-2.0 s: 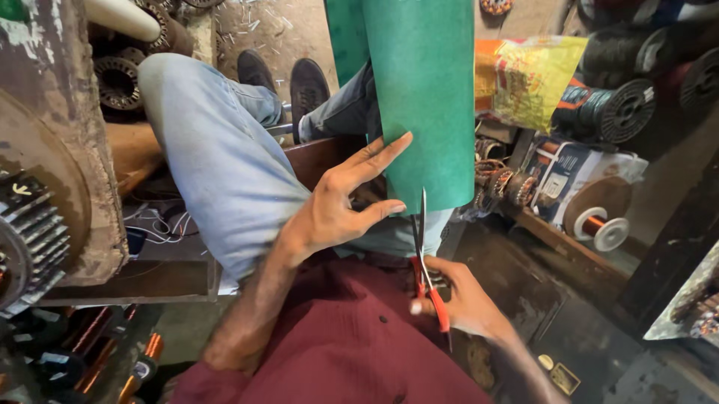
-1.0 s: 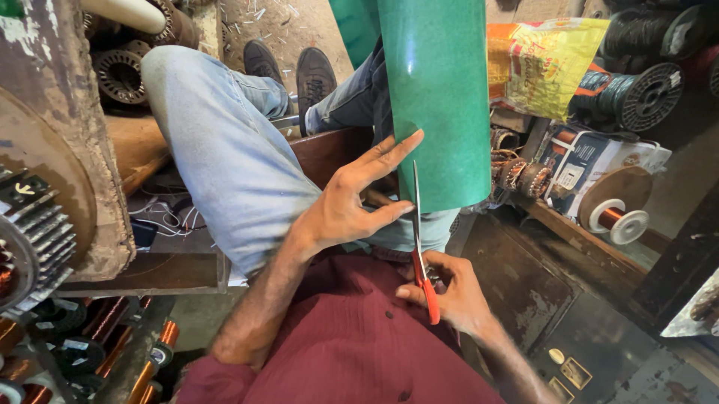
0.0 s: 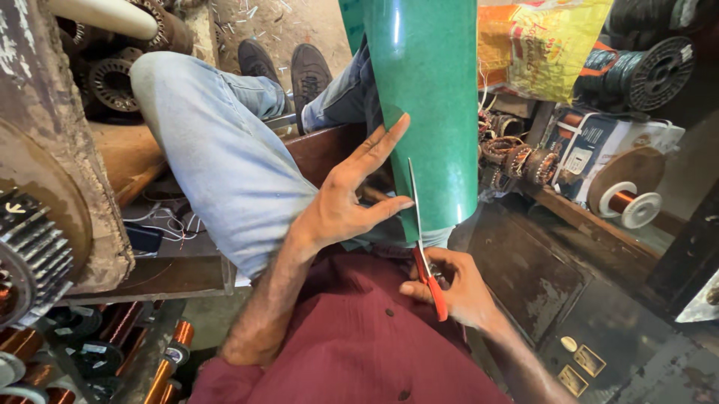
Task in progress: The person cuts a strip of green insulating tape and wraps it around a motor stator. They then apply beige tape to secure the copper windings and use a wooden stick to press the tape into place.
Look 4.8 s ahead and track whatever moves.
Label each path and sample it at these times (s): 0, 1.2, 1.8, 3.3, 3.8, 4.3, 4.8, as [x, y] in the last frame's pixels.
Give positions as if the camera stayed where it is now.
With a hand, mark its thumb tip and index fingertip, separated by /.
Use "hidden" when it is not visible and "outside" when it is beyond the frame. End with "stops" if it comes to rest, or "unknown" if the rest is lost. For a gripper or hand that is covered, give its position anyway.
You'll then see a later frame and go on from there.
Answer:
red-handled scissors: [422, 251] [416, 270] [408, 270] [411, 266] [409, 266] [405, 246] [405, 231]
large green insulation sheet: [426, 107] [421, 137] [406, 139] [401, 150] [406, 151] [405, 139] [411, 125]
left hand: [401, 206]/[395, 119] [402, 222]/[394, 139] [388, 229]/[371, 149] [385, 221]/[360, 143] [373, 189]/[349, 114] [374, 195]/[347, 111] [369, 163]/[329, 77]
right hand: [398, 290]/[414, 281] [394, 301]/[413, 295] [387, 301]/[409, 290] [390, 298]/[414, 284] [387, 296]/[418, 290] [384, 279]/[403, 273] [384, 263]/[399, 252]

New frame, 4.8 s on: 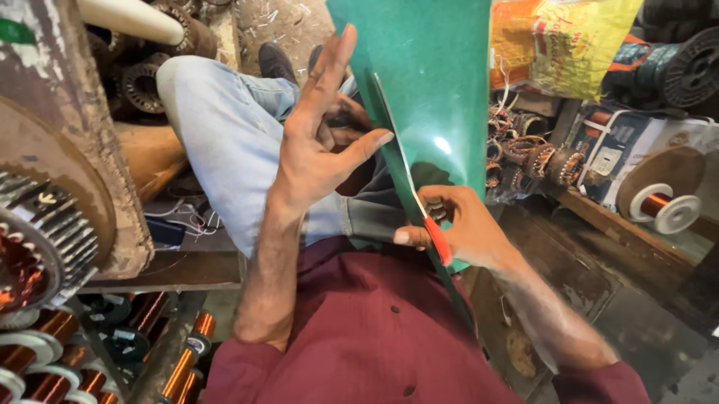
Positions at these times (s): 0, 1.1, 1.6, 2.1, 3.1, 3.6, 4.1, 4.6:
red-handled scissors: [422, 209] [401, 160] [412, 137] [423, 214] hidden hidden hidden hidden
large green insulation sheet: [427, 95] [433, 93] [424, 85] [424, 112] [516, 40] hidden hidden hidden
narrow green insulation strip: hidden [431, 228] [370, 150] [371, 188] [335, 185] [294, 215] [225, 215] [116, 198]
left hand: [385, 137]/[344, 46] [395, 150]/[337, 33] [367, 127]/[364, 94] [396, 106]/[385, 100] [356, 143]/[348, 140] [310, 197]/[309, 180] [227, 178]/[241, 176] [137, 220]/[134, 209]
right hand: [400, 240]/[416, 230] [383, 202]/[401, 191] [391, 199]/[395, 165] [423, 262]/[425, 245] [550, 137]/[577, 90] unknown

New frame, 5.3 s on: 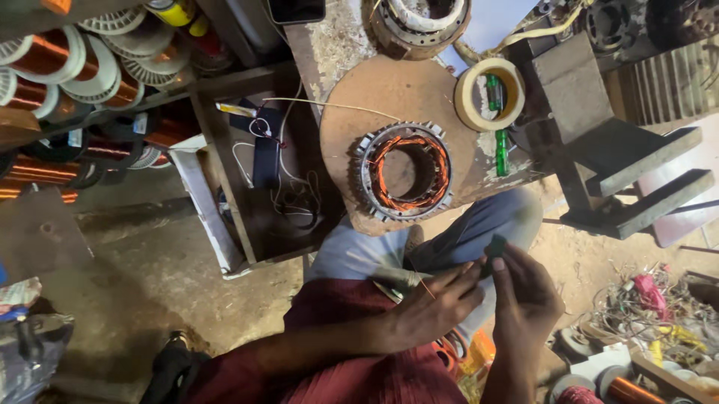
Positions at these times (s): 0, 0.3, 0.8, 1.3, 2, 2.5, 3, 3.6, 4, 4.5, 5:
narrow green insulation strip: [494, 249] [594, 309] [572, 320] hidden hidden [447, 221] [479, 194] [482, 137] [482, 132] [500, 160] [498, 113]
motor stator with copper windings: [404, 172] [404, 172] [404, 172] [404, 172] [408, 173] [405, 176] [405, 179] [401, 178] [406, 179] [410, 181] [411, 186]
left hand: [464, 299]/[473, 288] [417, 261]/[393, 253] [379, 144]/[358, 86] [337, 188]/[331, 178] [379, 217]/[387, 196] [387, 220]/[401, 208] [412, 230]/[442, 212] [407, 235]/[431, 212] [421, 157]/[433, 143] [418, 157]/[449, 147] [438, 157]/[462, 139]
right hand: [497, 264]/[510, 244] [623, 282]/[634, 284] [620, 281]/[646, 273] [388, 214]/[382, 187] [422, 232]/[411, 211] [413, 244]/[419, 230] [461, 208]/[465, 202] [454, 185]/[465, 166] [442, 182]/[481, 167] [453, 178]/[459, 170] [425, 248]/[451, 217]

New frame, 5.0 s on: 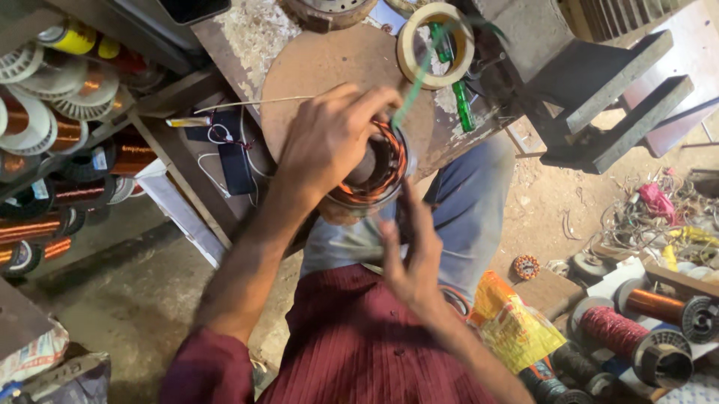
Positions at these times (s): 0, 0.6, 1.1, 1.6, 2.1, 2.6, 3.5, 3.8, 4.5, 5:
red-handled scissors: [447, 299] [447, 299] [447, 299] [459, 308] [540, 170] [538, 134] [530, 169] [439, 106] stops
narrow green insulation strip: [427, 62] [451, 74] [404, 70] [382, 69] [329, 85] [316, 65] [335, 41] [329, 53] [318, 79] [318, 79]
motor stator with copper windings: [365, 160] [364, 141] [362, 139] [368, 156] stops
left hand: [377, 126]/[396, 101] [385, 194]/[401, 159] [391, 194]/[404, 157] [406, 97]/[393, 43] [390, 105]/[367, 63] [387, 104]/[361, 60] [393, 61]/[387, 37] [404, 29]/[414, 13] [332, 217]/[318, 191] [292, 243]/[300, 242]
right hand: [388, 224]/[407, 185] [418, 140]/[434, 116] [444, 152]/[466, 123] [473, 335]/[466, 324] [582, 228]/[574, 181] [583, 176]/[570, 137] [532, 211]/[535, 190] [456, 139]/[448, 122] [408, 125]/[413, 98] [461, 189]/[432, 191]

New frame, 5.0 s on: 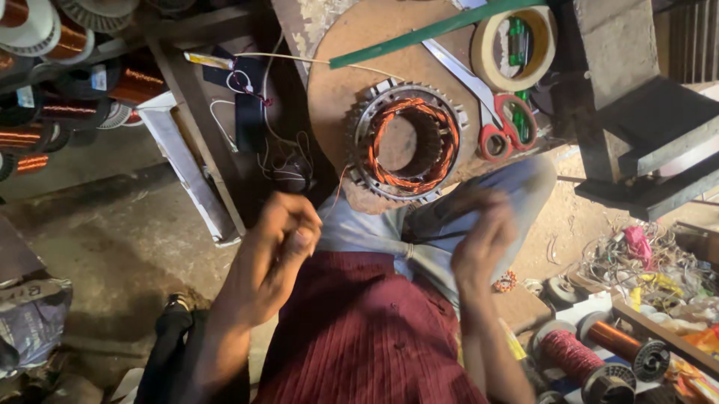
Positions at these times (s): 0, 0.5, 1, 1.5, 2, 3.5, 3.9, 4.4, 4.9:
roll of beige masking tape: [513, 45] [513, 45] [513, 45] [513, 45] [513, 45] [442, 271] [427, 277] [477, 265] [401, 268]
left hand: [311, 226]/[317, 225] [344, 172]/[383, 168] [324, 198]/[347, 203] [326, 196]/[332, 223] [155, 205]/[199, 222] [434, 277]/[458, 260] [439, 252]/[452, 251] [482, 287]/[490, 252] [432, 263]/[429, 255]
right hand: [502, 206]/[464, 198] [406, 233]/[367, 227] [350, 219]/[337, 241] [416, 237]/[421, 206] [346, 185]/[397, 129] [468, 295]/[482, 269] [464, 288]/[472, 283] [545, 258]/[552, 260] [517, 250]/[573, 230]

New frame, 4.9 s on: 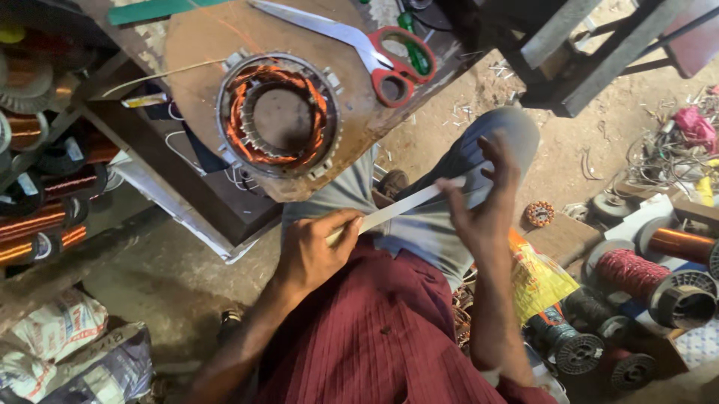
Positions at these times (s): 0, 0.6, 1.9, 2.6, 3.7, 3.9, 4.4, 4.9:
motor stator with copper windings: [279, 114] [279, 114] [280, 110] [284, 108] [272, 110] [274, 110] [271, 104] [272, 99]
roll of beige masking tape: [331, 233] [307, 226] [318, 228] stops
piece of beige tape: hidden [348, 221] [336, 208] [335, 209] [263, 173] [291, 169] [277, 161] [309, 134]
left hand: [359, 220]/[357, 212] [327, 223]/[325, 215] [294, 196]/[274, 144] [303, 184]/[278, 144] [282, 185]/[244, 110] [291, 174]/[257, 122] [228, 137]/[242, 143] [276, 147]/[273, 120]
right hand: [447, 179]/[492, 138] [350, 228]/[347, 223] [349, 215]/[338, 199] [348, 220]/[331, 205] [287, 175]/[291, 115] [314, 173]/[331, 113] [339, 174]/[357, 112] [353, 128]/[376, 45]

